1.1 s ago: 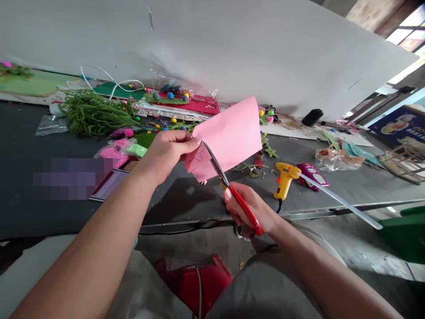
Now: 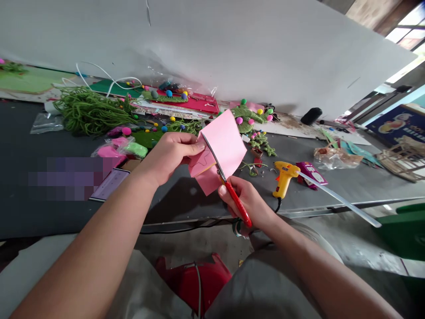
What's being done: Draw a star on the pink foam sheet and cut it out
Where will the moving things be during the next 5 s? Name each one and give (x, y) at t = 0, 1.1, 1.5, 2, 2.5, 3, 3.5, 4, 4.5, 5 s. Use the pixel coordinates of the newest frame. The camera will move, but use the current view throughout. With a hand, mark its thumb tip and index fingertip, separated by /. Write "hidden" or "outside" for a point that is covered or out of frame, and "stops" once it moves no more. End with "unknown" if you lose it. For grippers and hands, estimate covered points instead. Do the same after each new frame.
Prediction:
red and yellow scissors: (225, 182) (237, 161) (231, 163) (232, 165) (249, 159) (247, 160) (248, 161) (251, 161) (258, 157) (264, 155)
pink foam sheet: (223, 148) (209, 154) stops
pink foam star cutout: (201, 160) (209, 193) (212, 203) (212, 199) (219, 184) (223, 186) (227, 193) (228, 190) (230, 180) (227, 171)
right hand: (212, 191)/(225, 197) (222, 168)/(234, 180) (211, 181)/(227, 179) (214, 186)/(229, 181) (227, 175)/(239, 173) (227, 177)/(239, 176) (231, 179)/(239, 182) (232, 179)/(242, 180) (234, 172)/(247, 174) (235, 167)/(249, 170)

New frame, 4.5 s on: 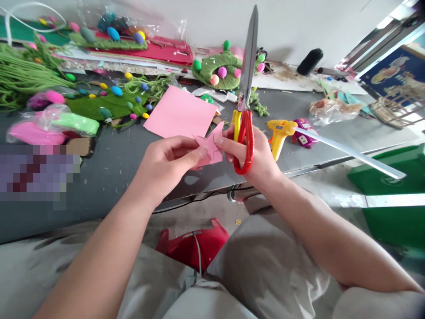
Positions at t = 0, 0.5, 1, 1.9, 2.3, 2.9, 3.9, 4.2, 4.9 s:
red and yellow scissors: (244, 110) (253, 104) (249, 104) (224, 154) (223, 153) (224, 154) (236, 115) (241, 114) (229, 123)
pink foam star cutout: (211, 148) (205, 136) (204, 131) (152, 103) (151, 101) (151, 101) (201, 132) (202, 135) (207, 156)
left hand: (212, 149)/(206, 146) (209, 142)/(207, 145) (202, 136)/(200, 142) (153, 110)/(156, 115) (157, 112)/(158, 119) (158, 112)/(159, 119) (204, 137)/(201, 142) (203, 142)/(201, 147) (208, 156)/(206, 153)
right hand: (213, 135)/(232, 138) (213, 128)/(234, 131) (212, 126)/(230, 131) (214, 171)/(236, 171) (212, 171)/(235, 170) (213, 171)/(236, 170) (205, 140)/(224, 145) (208, 145)/(227, 143) (210, 160)/(225, 150)

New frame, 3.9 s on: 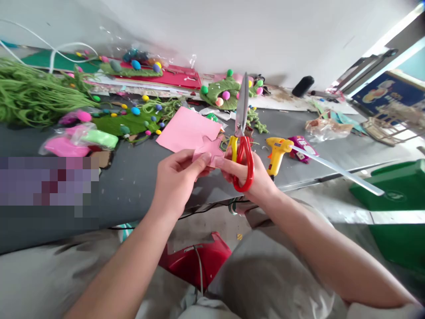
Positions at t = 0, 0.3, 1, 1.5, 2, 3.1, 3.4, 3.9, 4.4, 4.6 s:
red and yellow scissors: (240, 137) (244, 136) (234, 143) (236, 160) (238, 176) stops
pink foam star cutout: (211, 150) (211, 152) (214, 170) (185, 142) (183, 140) (185, 142) (186, 144) stops
left hand: (213, 154)/(209, 158) (211, 158)/(209, 162) (215, 171)/(213, 167) (180, 143)/(176, 136) (177, 141)/(176, 139) (180, 143)/(179, 141) (179, 144)/(180, 141) (179, 144)/(180, 140) (181, 145)/(183, 142) (181, 146)/(183, 142)
right hand: (214, 158)/(230, 161) (216, 161)/(232, 159) (217, 174)/(230, 165) (226, 179)/(245, 178) (230, 196)/(246, 190) (230, 196)/(244, 190) stops

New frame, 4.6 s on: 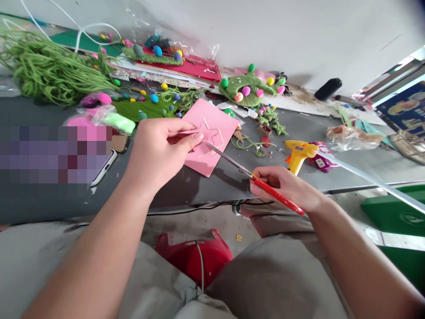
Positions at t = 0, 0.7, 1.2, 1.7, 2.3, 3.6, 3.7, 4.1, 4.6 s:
red and yellow scissors: (253, 177) (253, 177) (252, 177) (252, 178) (250, 177) (271, 127) (272, 127) (266, 128) (265, 129)
pink foam star cutout: (209, 135) (208, 135) (207, 135) (207, 135) (207, 135) (234, 149) (235, 149) (237, 152) (236, 153)
left hand: (200, 137)/(203, 134) (199, 136)/(201, 134) (199, 137)/(201, 134) (199, 136)/(200, 134) (199, 137)/(201, 135) (229, 153)/(223, 145) (230, 153)/(224, 145) (232, 156)/(229, 149) (231, 158)/(229, 152)
right hand: (247, 198)/(258, 193) (246, 196)/(258, 193) (246, 196)/(260, 193) (245, 196)/(261, 193) (244, 196)/(263, 192) (242, 145)/(255, 150) (243, 145)/(257, 150) (241, 148)/(252, 152) (240, 148)/(251, 153)

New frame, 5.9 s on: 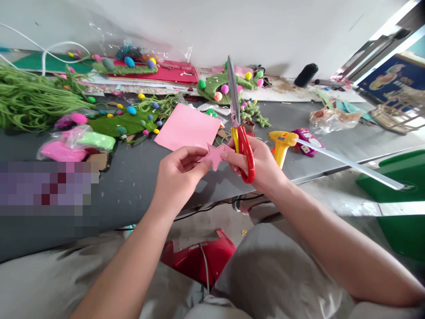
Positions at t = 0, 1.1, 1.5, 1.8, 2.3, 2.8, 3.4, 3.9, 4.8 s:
red and yellow scissors: (238, 128) (218, 161) (215, 160) (216, 159) (219, 158) (232, 165) (230, 165) (228, 163) (226, 162)
pink foam star cutout: (215, 155) (159, 121) (168, 126) (172, 127) (173, 127) (169, 128) (172, 130) stops
left hand: (216, 157)/(210, 153) (157, 122)/(156, 130) (167, 126)/(164, 130) (173, 128)/(170, 130) (173, 127)/(172, 131) (165, 127)/(167, 131) (169, 129)/(170, 136) (172, 129)/(172, 133) (172, 130)/(170, 133)
right hand: (216, 151)/(231, 151) (205, 180)/(225, 176) (204, 176)/(223, 177) (203, 174)/(223, 176) (203, 170)/(225, 175) (225, 181)/(241, 177) (223, 181)/(237, 178) (221, 179)/(237, 177) (220, 178)/(236, 177)

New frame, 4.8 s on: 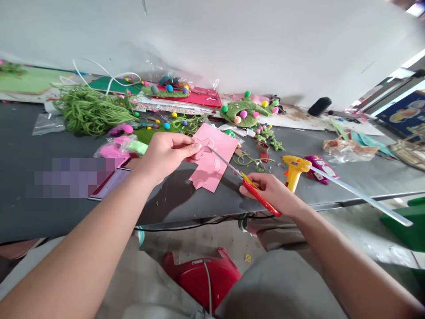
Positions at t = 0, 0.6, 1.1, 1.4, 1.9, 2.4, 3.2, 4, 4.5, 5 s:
red and yellow scissors: (243, 178) (242, 179) (242, 179) (242, 180) (250, 153) (250, 155) (261, 166) (257, 183) stops
pink foam star cutout: (205, 147) (204, 149) (204, 148) (203, 149) (221, 180) (229, 174) (214, 142) (211, 141) (217, 144) (217, 145)
left hand: (205, 147)/(202, 149) (204, 148)/(201, 150) (204, 149)/(202, 151) (202, 149)/(201, 150) (222, 178)/(216, 186) (228, 175)/(229, 179) (212, 148)/(210, 156) (208, 145)/(206, 153) (213, 148)/(210, 157) (212, 149)/(210, 157)
right hand: (237, 192)/(250, 193) (235, 194)/(253, 193) (235, 196)/(257, 193) (238, 197)/(255, 194) (231, 178)/(241, 174) (228, 174)/(244, 171) (247, 172)/(258, 182) (249, 201)/(265, 195) (247, 199)/(263, 195) (246, 198)/(264, 195)

